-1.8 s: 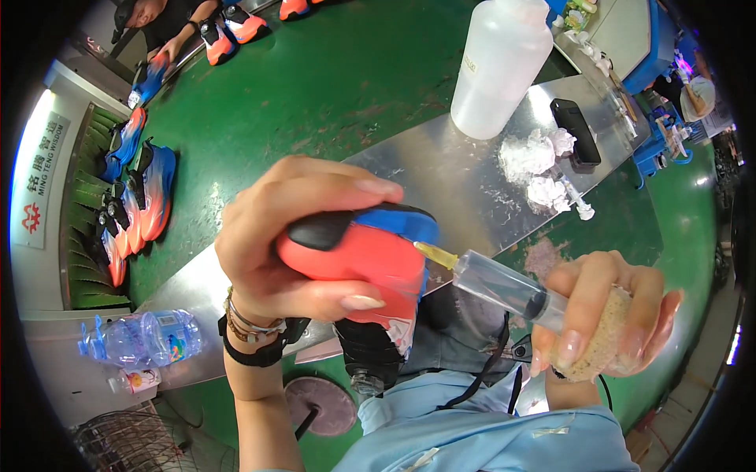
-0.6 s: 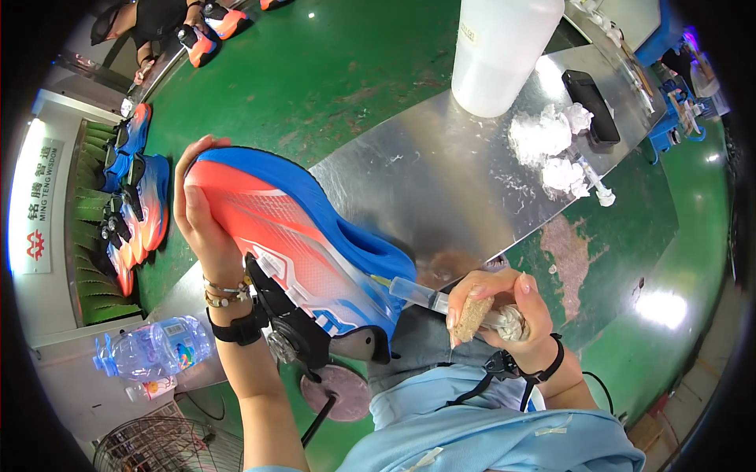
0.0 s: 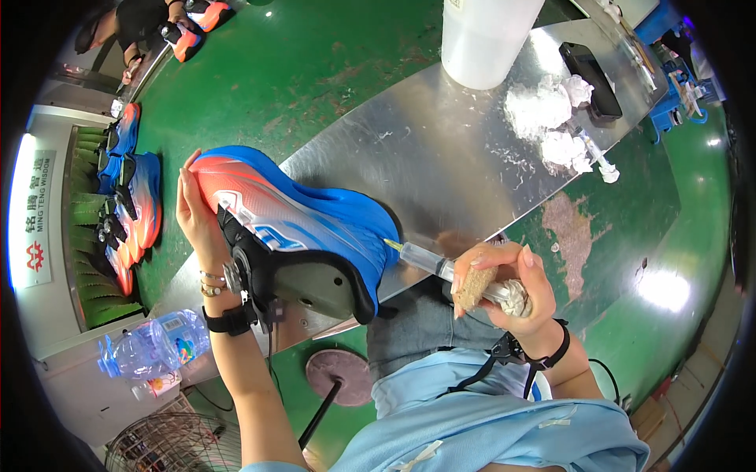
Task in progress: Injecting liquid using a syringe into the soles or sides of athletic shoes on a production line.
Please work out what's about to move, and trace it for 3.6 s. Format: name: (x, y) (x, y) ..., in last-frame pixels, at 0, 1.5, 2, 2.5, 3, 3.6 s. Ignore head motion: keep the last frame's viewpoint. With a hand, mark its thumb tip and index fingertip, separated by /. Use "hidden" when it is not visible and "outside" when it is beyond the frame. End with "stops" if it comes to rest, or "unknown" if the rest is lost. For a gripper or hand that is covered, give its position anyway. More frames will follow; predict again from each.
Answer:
clear syringe with tan sponge block: (444, 268) (449, 333) (515, 350) (527, 328) (508, 320) (595, 259)
coral and blue athletic shoe: (295, 236) (341, 269) (358, 252) (366, 235) (363, 191) (256, 149)
left hand: (181, 174)/(201, 154) (363, 360)/(376, 320) (410, 311)/(438, 247) (428, 268)/(453, 206) (424, 205)/(447, 198) (273, 167)/(296, 157)
right hand: (500, 272)/(476, 261) (550, 308)/(467, 341) (635, 382)/(559, 389) (623, 400)/(533, 377) (560, 409)/(490, 384) (613, 337)/(586, 287)

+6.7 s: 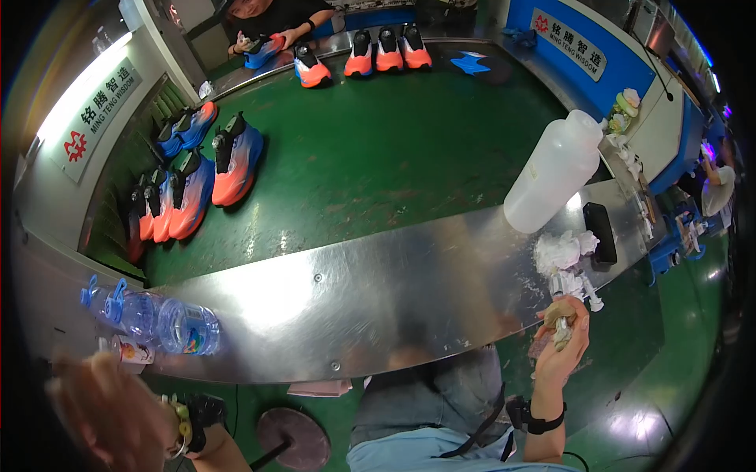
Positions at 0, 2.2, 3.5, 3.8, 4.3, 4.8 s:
clear syringe with tan sponge block: (561, 313) (569, 312) (560, 311) (555, 309) (559, 313) (546, 305)
right hand: (589, 317)/(568, 296) (592, 313)/(574, 295) (584, 311)/(564, 295) (583, 307)/(562, 293) (580, 313)/(564, 297) (565, 306)/(553, 286)

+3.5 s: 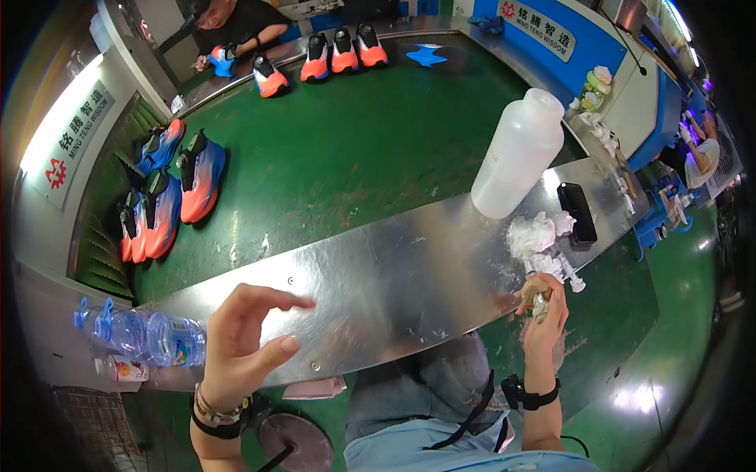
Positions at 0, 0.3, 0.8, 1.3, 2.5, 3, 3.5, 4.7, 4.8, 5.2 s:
clear syringe with tan sponge block: (537, 293) (532, 291) (536, 294) (522, 288) (513, 276) stops
left hand: (303, 348)/(285, 303) (412, 470)/(334, 221) (303, 350)/(301, 330) (300, 347)/(291, 324) (292, 349)/(285, 324) unknown
right hand: (561, 290)/(540, 276) (561, 286)/(537, 274) (558, 293)/(539, 278) (541, 287)/(527, 268) (525, 276)/(517, 257) stops

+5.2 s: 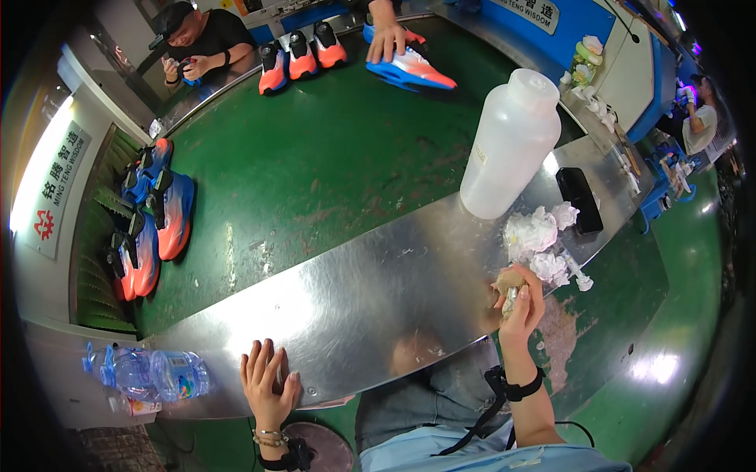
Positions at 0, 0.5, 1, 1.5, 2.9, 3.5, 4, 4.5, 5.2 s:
clear syringe with tan sponge block: (512, 286) (515, 288) (510, 291) (540, 304) (512, 389) (471, 355) (444, 361) (461, 368) (437, 343)
coral and blue athletic shoe: (410, 71) (410, 71) (422, 104) (375, 229) (379, 380) (354, 330) (335, 327) (325, 338) (338, 342)
left hand: (291, 376)/(281, 354) (316, 251)/(319, 236) (414, 112)/(405, 133) (305, 282)/(315, 282) (410, 429)/(372, 315) (322, 349)/(311, 255) (259, 288)/(259, 237) (219, 264)/(237, 246) (251, 379)/(262, 374)
right hand: (524, 288)/(514, 268) (528, 289)/(518, 270) (523, 298)/(513, 279) (567, 308)/(544, 291) (652, 339)/(600, 417) (582, 320)/(532, 363) (548, 327)/(484, 360) (544, 340)/(482, 372) (508, 331)/(449, 349)

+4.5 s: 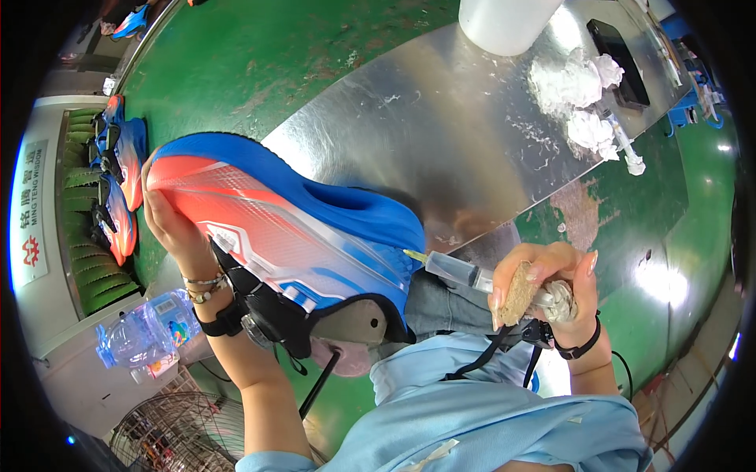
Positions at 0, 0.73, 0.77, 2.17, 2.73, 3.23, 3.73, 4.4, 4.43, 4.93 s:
clear syringe with tan sponge block: (482, 280) (442, 240) (447, 239) (558, 346) (574, 327) (544, 330) (540, 329) (538, 331) (538, 329) (572, 165)
coral and blue athletic shoe: (289, 242) (309, 242) (315, 243) (367, 261) (375, 235) (366, 205) (374, 197) (381, 187) (381, 185) (376, 197)
left hand: (139, 191)/(165, 158) (231, 308)/(244, 297) (241, 316)/(253, 304) (423, 310)/(460, 247) (450, 264)/(472, 189) (434, 214)/(460, 186) (425, 180)/(470, 176) (425, 183)/(466, 178) (423, 182)/(466, 178) (336, 210)/(429, 175)
right hand: (607, 245)/(514, 288) (555, 222)/(462, 249) (556, 222)/(463, 248) (687, 367)/(593, 427) (670, 399)/(595, 414) (608, 461)/(528, 436) (592, 438)/(509, 417) (602, 436)/(515, 426) (601, 434)/(515, 422) (543, 284)/(581, 118)

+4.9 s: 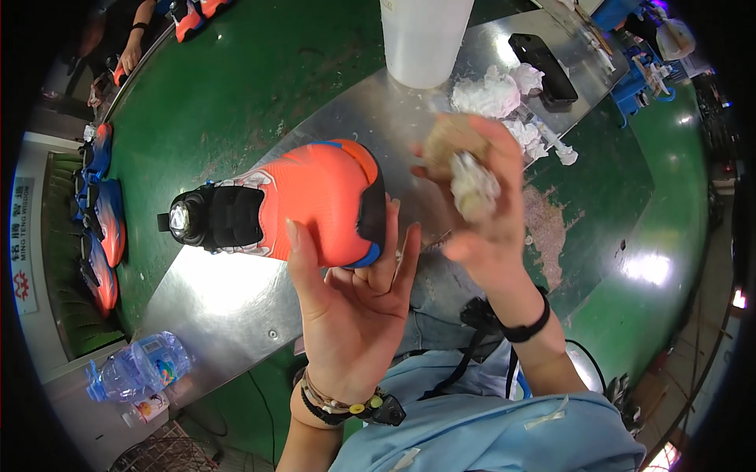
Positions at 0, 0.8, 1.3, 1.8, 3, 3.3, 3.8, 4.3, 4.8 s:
clear syringe with tan sponge block: (458, 163) (390, 146) (516, 147) (504, 174) (561, 186) (528, 172) (504, 167) (559, 211) (479, 323)
coral and blue athletic shoe: (283, 206) (269, 221) (165, 173) (124, 215) (114, 223) stops
coral and blue athletic shoe: hidden hidden outside outside (317, 7) (239, 276) (235, 391) (152, 429) (238, 348)
left hand: (277, 233)/(351, 199) (301, 259)/(360, 205) (171, 179)/(197, 170) (123, 249)/(129, 253) (254, 74)/(263, 69) (181, 273)/(176, 238) (186, 346)/(149, 319) (254, 311)/(207, 213) (292, 396)/(225, 230)
right hand: (450, 266)/(469, 123) (365, 257)/(398, 94) (550, 180)/(538, 122) (531, 202)/(509, 159) (585, 211)/(566, 185) (537, 193)/(527, 168) (519, 161)/(497, 147) (689, 239)/(645, 217) (729, 304)/(648, 395)

